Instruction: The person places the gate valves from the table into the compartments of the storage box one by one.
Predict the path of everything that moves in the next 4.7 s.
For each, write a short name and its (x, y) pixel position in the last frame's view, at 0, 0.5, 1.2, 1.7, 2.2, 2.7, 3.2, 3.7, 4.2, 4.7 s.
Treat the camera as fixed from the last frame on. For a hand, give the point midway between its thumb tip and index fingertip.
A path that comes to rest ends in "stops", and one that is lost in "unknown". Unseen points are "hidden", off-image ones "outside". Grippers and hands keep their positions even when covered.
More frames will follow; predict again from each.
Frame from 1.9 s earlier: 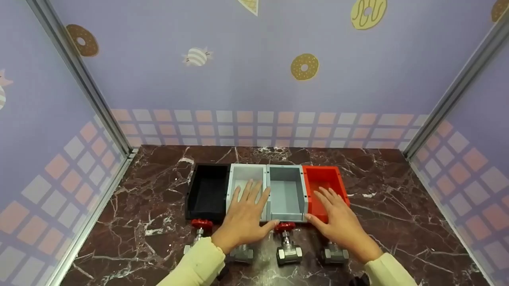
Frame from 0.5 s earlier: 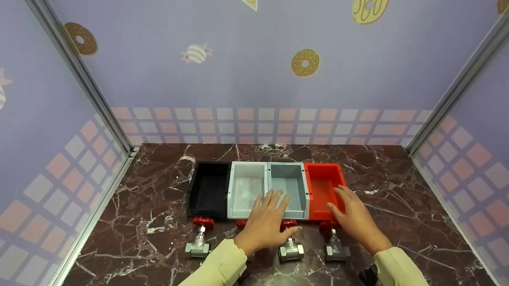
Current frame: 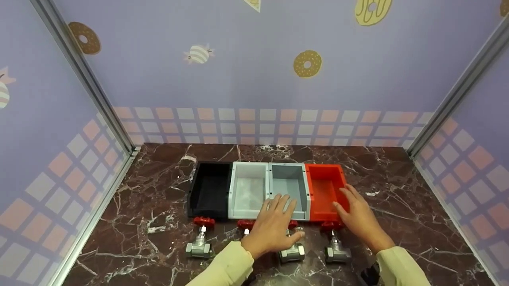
left hand: (297, 212) (305, 217) (316, 226) (319, 230) (324, 233) (331, 238) stops
right hand: (334, 192) (337, 190) (339, 190) (339, 190) (345, 190) (341, 192) (341, 190) stops

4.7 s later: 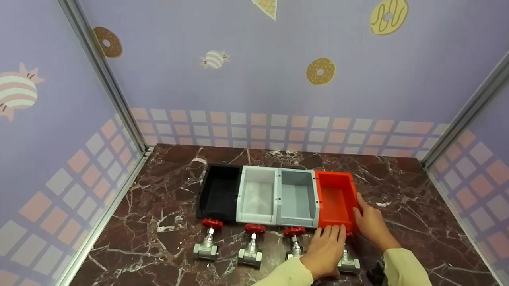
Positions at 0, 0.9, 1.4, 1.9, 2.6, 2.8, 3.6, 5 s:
silver gate valve with red handwheel: (346, 255) (346, 255) (346, 255) (345, 254) (348, 251) (349, 248) (344, 235) (343, 222)
left hand: (339, 247) (339, 251) (339, 250) (339, 251) (342, 247) (342, 245) (336, 232) (335, 218)

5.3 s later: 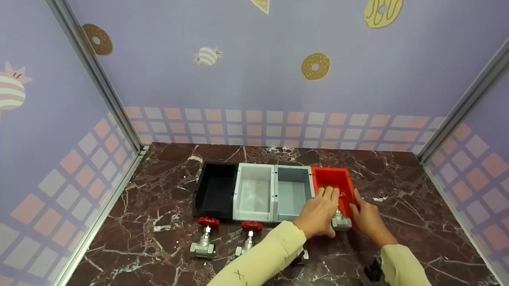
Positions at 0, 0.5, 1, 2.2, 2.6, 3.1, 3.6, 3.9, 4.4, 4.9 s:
silver gate valve with red handwheel: (340, 216) (338, 213) (338, 210) (336, 204) stops
left hand: (332, 211) (331, 208) (331, 205) (329, 197) stops

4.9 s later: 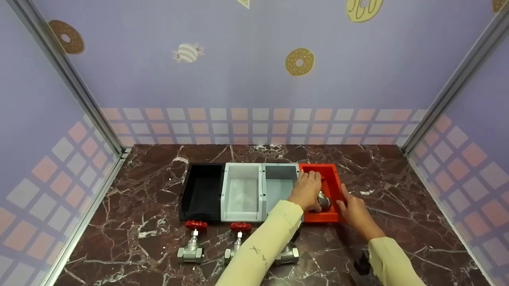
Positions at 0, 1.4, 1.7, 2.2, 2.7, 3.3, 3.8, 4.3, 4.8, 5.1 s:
left hand: (316, 190) (315, 189) (314, 183) (314, 183) (314, 182) (319, 190) (319, 187) (311, 187) (305, 190) (301, 196)
right hand: (338, 188) (338, 189) (337, 188) (337, 188) (337, 189) (336, 189) (336, 187) (331, 184) (321, 183) (314, 184)

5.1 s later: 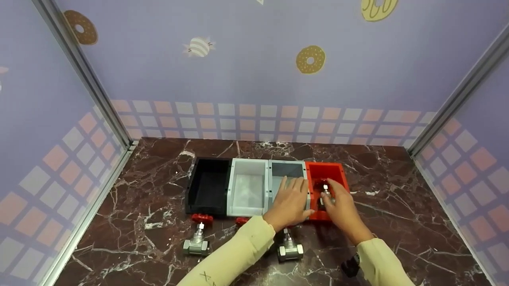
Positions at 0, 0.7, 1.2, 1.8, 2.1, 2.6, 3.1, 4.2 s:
silver gate valve with red handwheel: (289, 241) (289, 241) (289, 241) (289, 241) (289, 241) (289, 241) (296, 248) (298, 249)
left hand: (307, 193) (302, 200) (297, 208) (295, 218) (296, 224) (296, 233) stops
right hand: (321, 182) (313, 185) (309, 187) (305, 188) stops

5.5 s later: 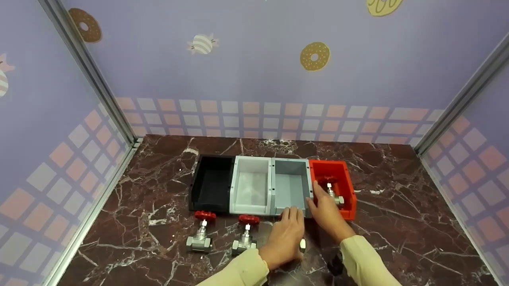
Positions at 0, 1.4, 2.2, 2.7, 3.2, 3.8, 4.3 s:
silver gate valve with red handwheel: (302, 244) (301, 226) (302, 218) (301, 213) (301, 210) (301, 207) (301, 206)
left hand: (298, 231) (297, 215) (298, 206) (297, 203) (298, 200) (297, 196) (297, 196)

